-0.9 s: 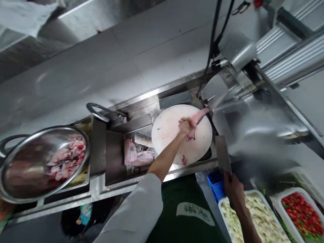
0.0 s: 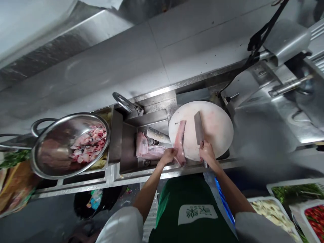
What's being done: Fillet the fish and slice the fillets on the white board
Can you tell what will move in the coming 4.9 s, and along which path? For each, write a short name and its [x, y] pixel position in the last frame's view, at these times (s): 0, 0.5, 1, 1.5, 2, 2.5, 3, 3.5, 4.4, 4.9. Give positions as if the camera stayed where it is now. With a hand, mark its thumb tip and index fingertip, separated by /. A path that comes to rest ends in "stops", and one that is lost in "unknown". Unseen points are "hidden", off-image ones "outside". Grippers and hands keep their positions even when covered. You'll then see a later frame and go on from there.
steel cleaver: [213, 137] [197, 128] [184, 120] [186, 120] [190, 123] [201, 129] [217, 132] [198, 130] [187, 126] [200, 127]
long pink fish backbone: [180, 142] [180, 141] [179, 139] [175, 140] [171, 141] [150, 129] [185, 127] [178, 137] [179, 146] [174, 147]
left hand: [178, 147]/[174, 151] [179, 125]/[181, 123] [170, 142]/[174, 145] unknown

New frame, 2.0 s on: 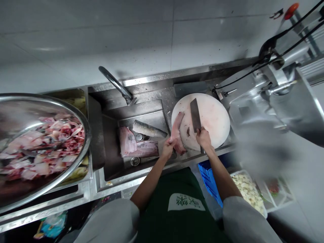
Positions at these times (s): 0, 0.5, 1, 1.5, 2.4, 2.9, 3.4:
steel cleaver: [195, 115] [204, 121] [219, 123] [203, 122] [194, 118] [205, 119] [216, 120]
long pink fish backbone: [177, 134] [156, 121] [188, 119] [183, 129] [184, 139] [181, 140] [158, 134]
left hand: [178, 138]/[176, 139] [160, 119]/[158, 120] [189, 119]/[188, 115] [181, 136]/[177, 137] [184, 142]/[179, 147] [179, 144]/[175, 148] [157, 135]/[154, 137]
right hand: [198, 130]/[197, 131] [207, 135]/[206, 136] [220, 139]/[219, 139] [203, 137]/[201, 137] [197, 130]/[195, 132] unknown

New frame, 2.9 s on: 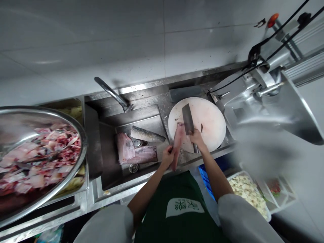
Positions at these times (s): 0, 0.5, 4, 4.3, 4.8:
steel cleaver: [201, 122] [211, 123] [221, 134] [220, 131] [211, 121]
long pink fish backbone: [178, 145] [154, 140] [192, 106] [191, 104] [178, 132]
left hand: [176, 148]/[172, 154] [154, 141]/[151, 143] [194, 114]/[192, 110] [195, 115]/[192, 107] [171, 146]/[168, 138]

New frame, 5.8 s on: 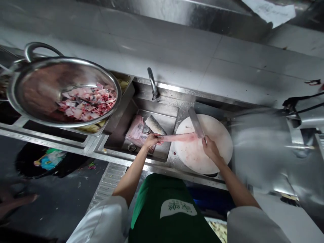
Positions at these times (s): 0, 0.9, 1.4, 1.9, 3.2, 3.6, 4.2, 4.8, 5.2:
steel cleaver: [196, 124] [197, 132] [200, 124] [201, 127] [205, 115] [199, 116] [185, 130] [181, 135] [206, 133]
long pink fish backbone: [177, 138] [177, 139] [178, 138] [177, 139] [186, 139] [185, 139] [190, 139] [195, 137] [197, 137]
left hand: [165, 138]/[162, 137] [169, 140]/[167, 138] [168, 140]/[165, 139] [167, 142]/[163, 141] [175, 142]/[172, 140] [175, 142]/[172, 141] [177, 144]/[178, 144] [179, 146]/[181, 146] [192, 140]/[193, 133]
right hand: [201, 141]/[200, 142] [205, 147]/[204, 150] [209, 140]/[208, 140] [207, 143]/[205, 145] [201, 142]/[200, 143] [196, 141]/[195, 143] [190, 148]/[189, 151] [188, 149]/[188, 154] [210, 148]/[210, 150]

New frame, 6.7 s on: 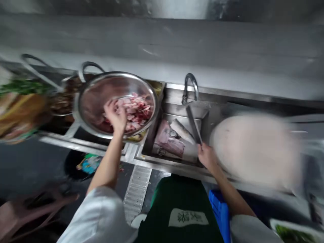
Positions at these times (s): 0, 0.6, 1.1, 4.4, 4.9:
steel cleaver: [193, 124] [215, 138] [266, 156] hidden [224, 135]
left hand: [125, 104]/[121, 102] [148, 155]/[151, 154] [165, 156]/[166, 155] [170, 150]/[167, 149] [160, 163]/[157, 163]
right hand: [200, 145]/[198, 146] [208, 155]/[207, 154] [265, 176]/[263, 175] unknown

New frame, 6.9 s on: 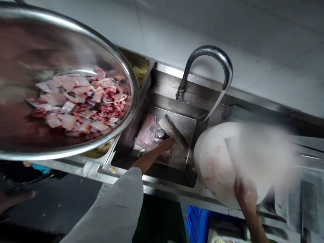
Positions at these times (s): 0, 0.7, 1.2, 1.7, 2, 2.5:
steel cleaver: [235, 154] [234, 156] [236, 158] [236, 160] [235, 157] [263, 168]
narrow gray-skinned fish fillet: [173, 131] [173, 131] [173, 131] [172, 132] [171, 133] [232, 126]
curved steel faucet: [207, 52] [211, 54] [210, 57] stops
left hand: [171, 143]/[174, 141] [190, 100]/[193, 92] [170, 140]/[178, 131] unknown
right hand: [236, 180]/[239, 170] [236, 179]/[239, 171] [236, 180]/[240, 171] [236, 181]/[240, 171] [235, 179]/[239, 168] [263, 188]/[254, 182]

